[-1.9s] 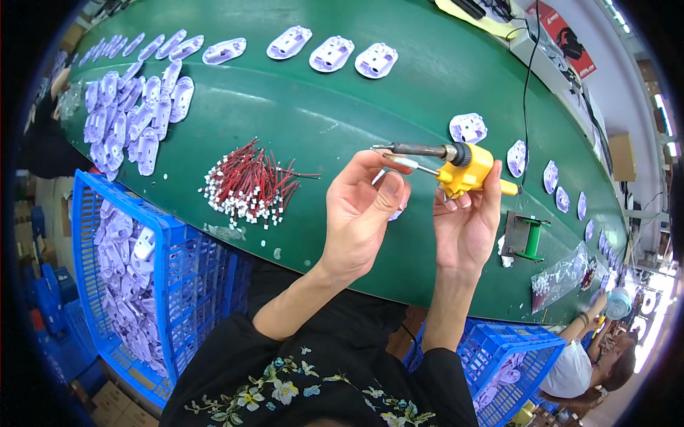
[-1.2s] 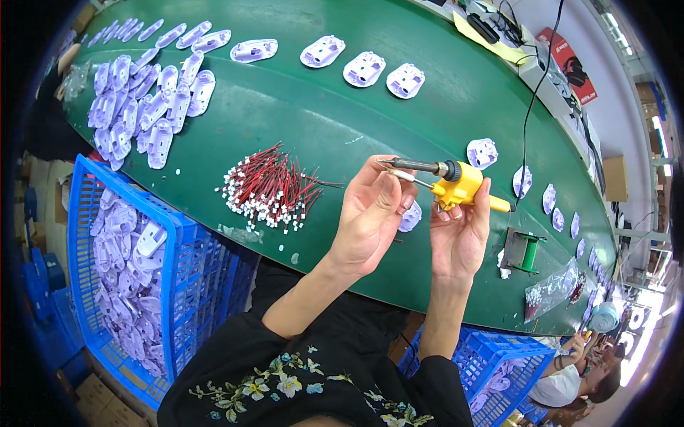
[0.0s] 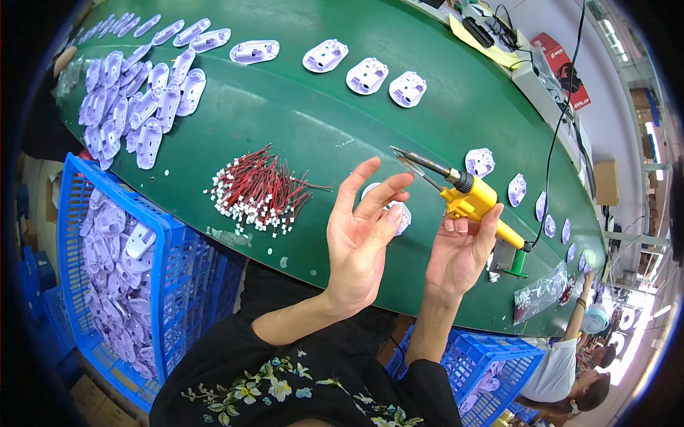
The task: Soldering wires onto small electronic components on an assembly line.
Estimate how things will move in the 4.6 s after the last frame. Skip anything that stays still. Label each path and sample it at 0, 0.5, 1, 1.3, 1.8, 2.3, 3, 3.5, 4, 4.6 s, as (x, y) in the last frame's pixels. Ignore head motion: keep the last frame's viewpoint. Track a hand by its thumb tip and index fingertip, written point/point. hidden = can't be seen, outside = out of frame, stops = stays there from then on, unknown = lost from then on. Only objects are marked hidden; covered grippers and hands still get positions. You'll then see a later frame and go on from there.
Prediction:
yellow soldering gun: (470, 197) (470, 200) (474, 197) (469, 195) (467, 192) (433, 183) (424, 181) (420, 201) (432, 237) (435, 227)
left hand: (399, 212)/(377, 160) (398, 214)/(379, 163) (422, 254)/(422, 251) (422, 250)/(424, 255) (425, 241)/(427, 227) (415, 212)/(408, 196) (403, 210)/(398, 187) (405, 221)/(391, 202) (416, 257)/(409, 219) (417, 244)/(411, 207)
right hand: (503, 212)/(484, 200) (500, 214)/(486, 211) (504, 214)/(486, 211) (501, 208)/(482, 208) (496, 201)/(478, 200) (465, 189)/(448, 203) (447, 194)/(431, 196) (442, 216)/(421, 214) (454, 247)/(434, 225) (463, 242)/(428, 209)

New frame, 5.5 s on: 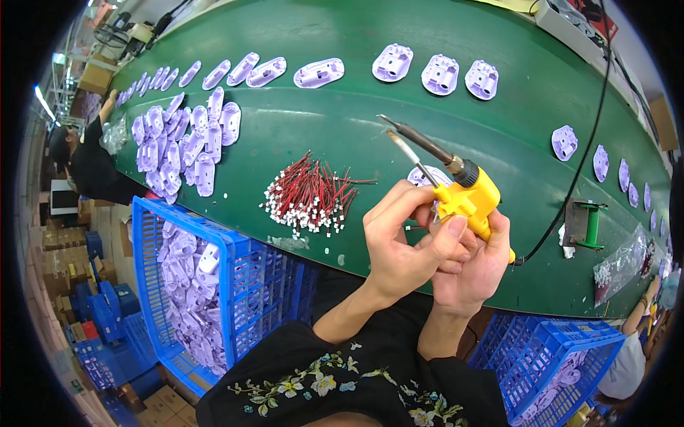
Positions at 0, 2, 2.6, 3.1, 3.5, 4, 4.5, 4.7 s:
yellow soldering gun: (470, 197) (464, 182) (472, 209) (469, 208) (463, 197) (435, 200) (431, 205) (430, 210)
left hand: (452, 218)/(436, 192) (430, 199)/(430, 189) (447, 229)/(436, 203) (447, 227)/(438, 201) (439, 220)/(428, 191) (390, 195)/(396, 136) (386, 208)/(445, 177) (376, 214)/(451, 180)
right hand: (495, 207)/(454, 191) (494, 191)/(480, 236) (505, 217)/(478, 259) (501, 215)/(472, 258) (495, 204)/(476, 246) (465, 201)/(459, 248) (457, 203)/(452, 249) (458, 207)/(442, 236)

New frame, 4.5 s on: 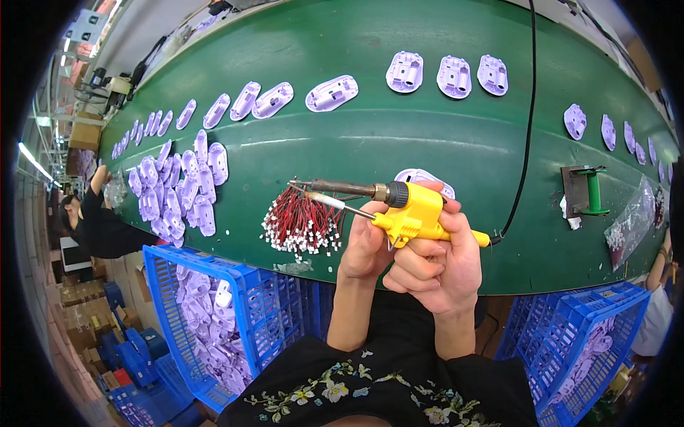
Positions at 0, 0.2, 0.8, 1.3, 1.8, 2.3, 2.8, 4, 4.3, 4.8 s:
yellow soldering gun: (415, 213) (413, 220) (401, 224) (406, 215) (403, 202) (421, 209) (420, 222) (412, 201) (414, 202) (417, 208)
left hand: (366, 228)/(427, 182) (356, 236)/(432, 185) (336, 245)/(406, 187) (347, 237)/(414, 173) (337, 208)/(412, 163) (393, 256)/(407, 148) (398, 250)/(347, 151) (349, 230)/(385, 182) (363, 222)/(391, 177) (379, 235)/(393, 174)
right hand: (442, 206)/(444, 254) (442, 211)/(429, 243) (437, 209)/(426, 252) (436, 204)/(437, 250) (435, 198)/(437, 246) (449, 199)/(454, 249) (450, 210)/(449, 260) (447, 199)/(442, 249) (448, 195)/(445, 248) (449, 196)/(448, 251)

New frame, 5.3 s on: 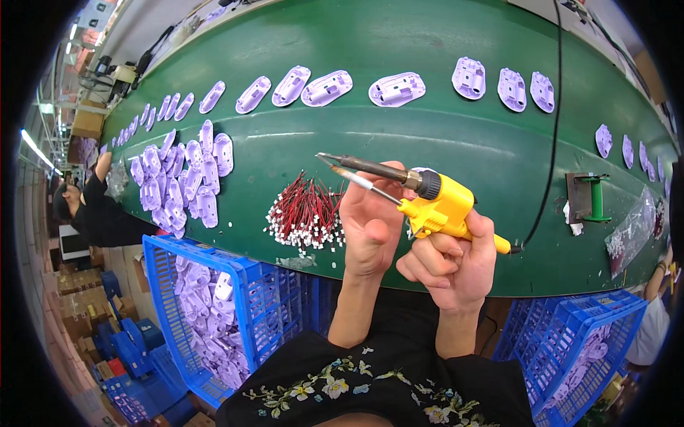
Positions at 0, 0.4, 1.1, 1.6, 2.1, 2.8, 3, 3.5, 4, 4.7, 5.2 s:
yellow soldering gun: (441, 206) (427, 216) (415, 217) (411, 216) (409, 215) (412, 204) (408, 201) (405, 199) (407, 204) stops
left hand: (370, 247)/(387, 161) (362, 234)/(429, 163) (318, 218)/(439, 187) (301, 211)/(428, 183) (308, 198)/(433, 174) (318, 188)/(427, 161) (320, 183)/(422, 157) (320, 181)/(415, 159) (321, 187)/(414, 156) (306, 197)/(412, 159) (302, 196)/(413, 160)
right hand: (473, 203)/(461, 256) (460, 205)/(452, 259) (450, 204)/(439, 256) (451, 203)/(438, 254) (451, 207)/(436, 255) (454, 199)/(439, 247) (450, 197)/(435, 247) (448, 197)/(435, 245) (447, 196)/(433, 245) (446, 194)/(443, 249) (452, 197)/(444, 249)

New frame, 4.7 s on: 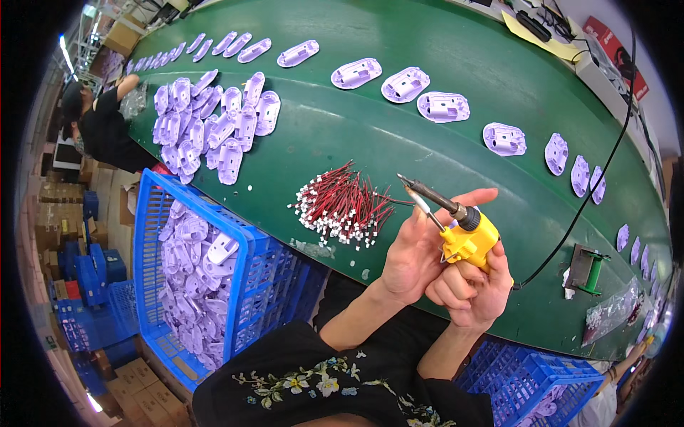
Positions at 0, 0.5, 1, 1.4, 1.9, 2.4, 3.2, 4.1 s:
left hand: (403, 203)/(483, 196) (401, 202)/(483, 197) (396, 200)/(480, 195) (398, 196)/(481, 195) (396, 198)/(482, 195) (395, 197)/(482, 196) (395, 196)/(482, 199) (393, 191)/(487, 196)

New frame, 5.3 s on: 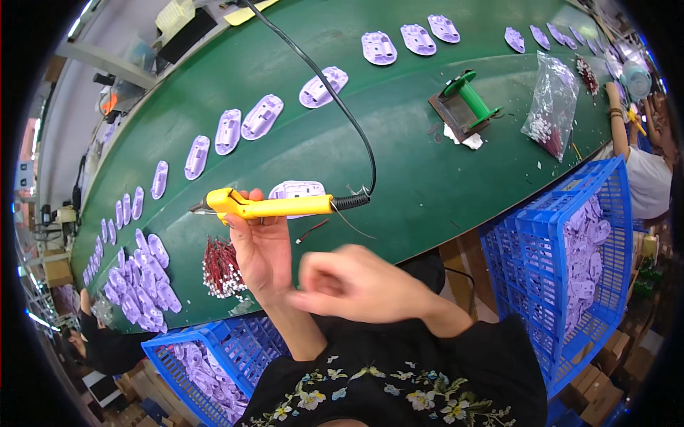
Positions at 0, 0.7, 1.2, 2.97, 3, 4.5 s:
yellow soldering gun: (237, 204) (200, 220) (194, 182) (182, 161) (184, 159) (179, 183)
left hand: (225, 223)/(235, 194) (191, 243)/(201, 207) (181, 203)/(196, 170) (291, 150)/(292, 135) (295, 149)/(296, 136) (275, 140)/(286, 134)
right hand: (300, 304)/(324, 298) (349, 203)/(345, 187) (328, 171)/(320, 145) (327, 140)/(311, 135) (331, 140)/(317, 135) (302, 127)/(285, 108)

